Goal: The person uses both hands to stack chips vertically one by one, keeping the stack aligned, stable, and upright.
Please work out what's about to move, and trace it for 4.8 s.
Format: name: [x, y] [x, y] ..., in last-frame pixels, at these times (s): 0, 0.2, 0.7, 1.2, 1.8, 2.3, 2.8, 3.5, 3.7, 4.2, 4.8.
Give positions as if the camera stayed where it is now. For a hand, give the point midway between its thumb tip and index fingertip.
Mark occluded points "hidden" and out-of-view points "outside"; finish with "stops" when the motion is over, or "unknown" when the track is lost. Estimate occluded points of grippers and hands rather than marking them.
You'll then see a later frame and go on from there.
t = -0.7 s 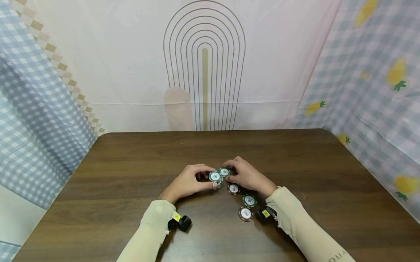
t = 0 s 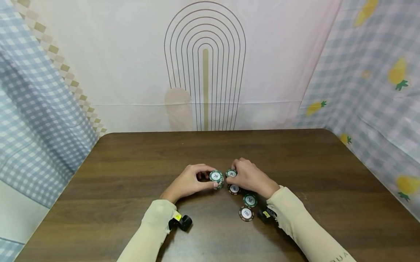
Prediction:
green poker chip: [232, 174] [231, 172] [230, 171] [220, 169] [217, 175] stops
right hand: [232, 175] [232, 173] [229, 171] [219, 170] [216, 176] [216, 175] [220, 174] [234, 189] [237, 189] [233, 189] [231, 181]

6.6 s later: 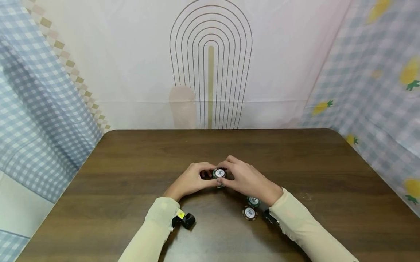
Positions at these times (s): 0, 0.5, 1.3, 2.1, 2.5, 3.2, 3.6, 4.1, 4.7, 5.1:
left hand: [223, 177] [222, 178] [223, 176] [223, 176] [222, 176] [222, 175] [222, 175] [222, 176] [219, 167] [219, 167]
right hand: [219, 174] [219, 173] [221, 174] [232, 188] [230, 186] [229, 188] [229, 188] [229, 186] [231, 182] [233, 185]

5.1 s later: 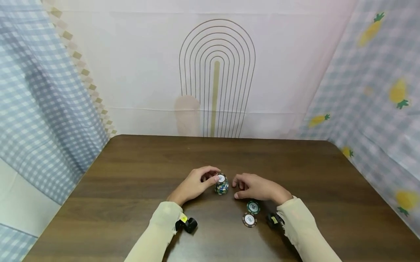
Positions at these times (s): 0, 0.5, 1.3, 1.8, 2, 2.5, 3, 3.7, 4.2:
green poker chip: [253, 207] [253, 208] [252, 205] [241, 185] [234, 179] [223, 178] stops
left hand: [222, 174] [223, 175] [223, 176] [226, 183] stops
right hand: [235, 191] [248, 206] [252, 206] [242, 187] [234, 181] [223, 180] [221, 180] [239, 194] [248, 210]

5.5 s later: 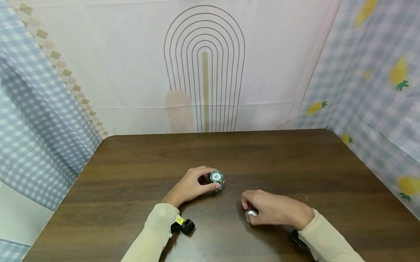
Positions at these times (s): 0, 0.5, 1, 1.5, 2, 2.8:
brown poker chip: [251, 215] [255, 217] [252, 217] [243, 206] [229, 177] [216, 175]
right hand: [251, 214] [247, 218] [252, 219] [241, 207] [227, 179] [215, 176]

